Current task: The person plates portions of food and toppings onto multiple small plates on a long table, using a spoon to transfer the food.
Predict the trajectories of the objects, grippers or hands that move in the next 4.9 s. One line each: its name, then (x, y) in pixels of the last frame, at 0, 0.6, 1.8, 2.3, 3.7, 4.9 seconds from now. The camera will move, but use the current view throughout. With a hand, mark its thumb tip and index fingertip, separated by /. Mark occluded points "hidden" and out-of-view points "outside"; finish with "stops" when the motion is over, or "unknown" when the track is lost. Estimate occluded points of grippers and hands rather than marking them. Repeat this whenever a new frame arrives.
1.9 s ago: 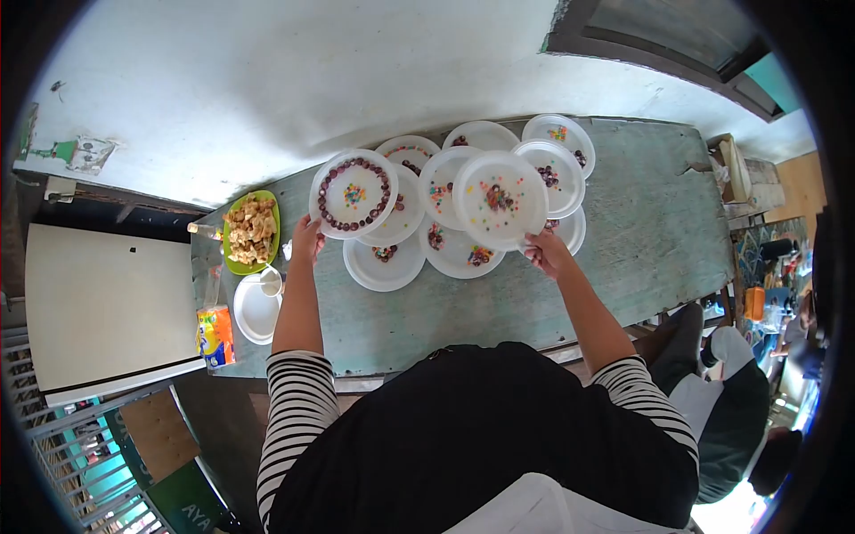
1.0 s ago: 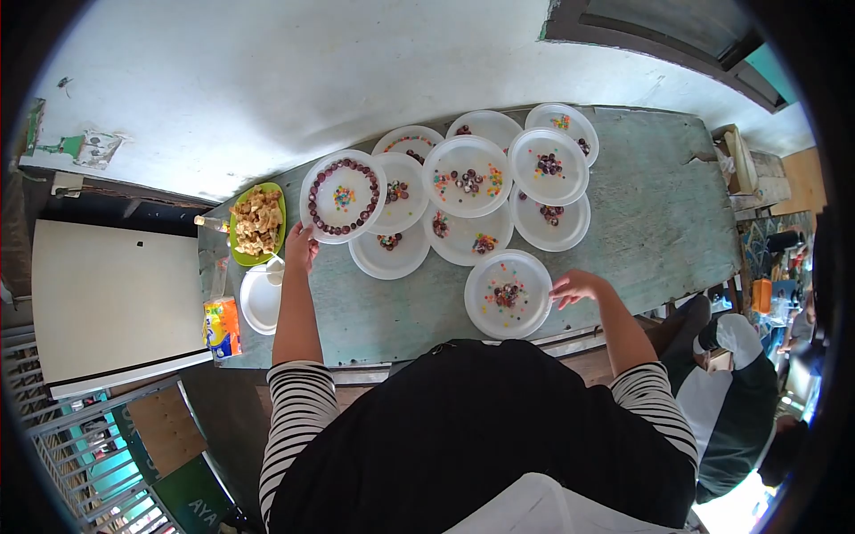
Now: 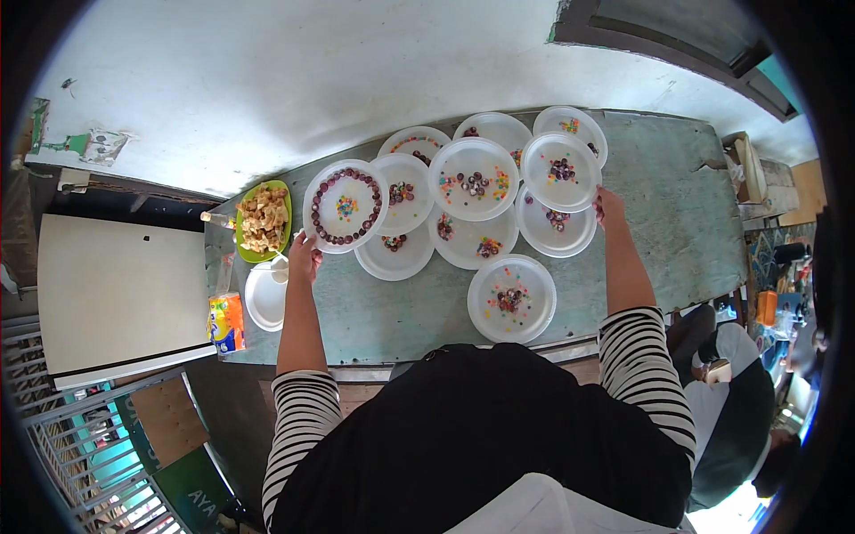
white plate with a ring of purple toppings: (346, 206) (347, 208) (337, 216) (357, 203) (428, 186) (429, 186)
white plate with scattered colorful toppings: (512, 299) (512, 299) (512, 299) (512, 299) (520, 294) (522, 175)
left hand: (315, 234)/(315, 229) (316, 235)/(316, 230) (307, 246)/(307, 239) (322, 229)/(322, 223) (391, 208)/(380, 195) (310, 306)/(306, 291)
right hand: (598, 185)/(596, 190) (511, 200)/(511, 205) (423, 211)/(424, 213) (469, 240)/(467, 239) (562, 302)/(560, 302) (554, 205)/(550, 213)

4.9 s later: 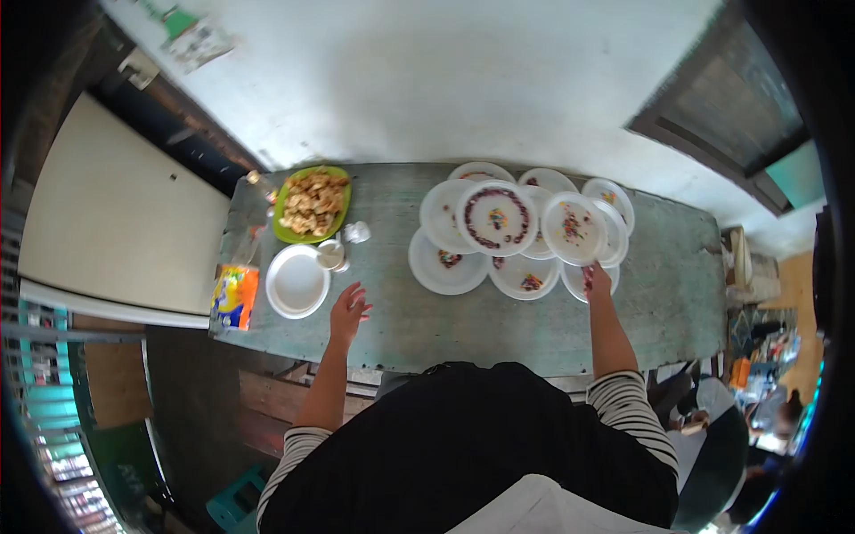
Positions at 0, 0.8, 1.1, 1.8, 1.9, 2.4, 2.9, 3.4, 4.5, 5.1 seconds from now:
white plastic spoon: hidden (340, 233) (331, 245) (605, 222) (604, 221) (606, 226) (592, 227) (588, 223) (510, 244) (512, 230)
left hand: (363, 298)/(358, 283) (268, 286)/(268, 279) (267, 287)/(267, 280) (371, 286)/(357, 277) (392, 285)/(377, 274) (401, 301)/(389, 288) (400, 311)/(390, 298) (395, 310)/(386, 298) (311, 294)/(306, 281) (313, 290)/(310, 279)
right hand: (594, 258)/(588, 265) (335, 241)/(338, 233) (334, 262)/(335, 259) (618, 233)/(615, 226) (617, 234)/(613, 227) (617, 241)/(612, 236) (602, 235)/(597, 230) (599, 230)/(594, 225) (523, 244)/(520, 243) (521, 232)/(519, 232)

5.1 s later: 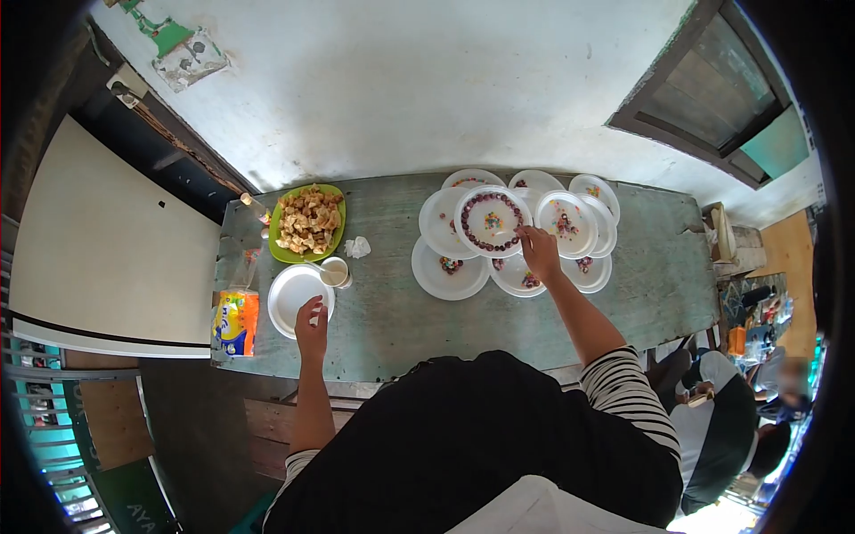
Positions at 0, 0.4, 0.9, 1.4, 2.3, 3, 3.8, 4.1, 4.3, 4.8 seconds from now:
white plastic spoon: (513, 231) (499, 198) (481, 195) (529, 216) (516, 203) (529, 249) (420, 303) (433, 310) (457, 311) (503, 311)
left hand: (324, 308)/(320, 297) (334, 310)/(330, 300) (329, 313)/(326, 302) (340, 306)/(338, 295) (335, 319)/(333, 307) (354, 310)/(353, 299) (375, 342)/(377, 327) (365, 343)/(365, 327) (386, 345)/(385, 329) (436, 360)/(431, 344)
right hand: (522, 232)/(519, 232) (504, 205)/(504, 207) (491, 196)/(493, 198) (544, 210)/(544, 211) (525, 206)/(526, 206) (555, 240)/(543, 242) (456, 305)/(446, 304) (469, 313)/(460, 311) (493, 315)/(483, 313) (538, 311)/(527, 312)

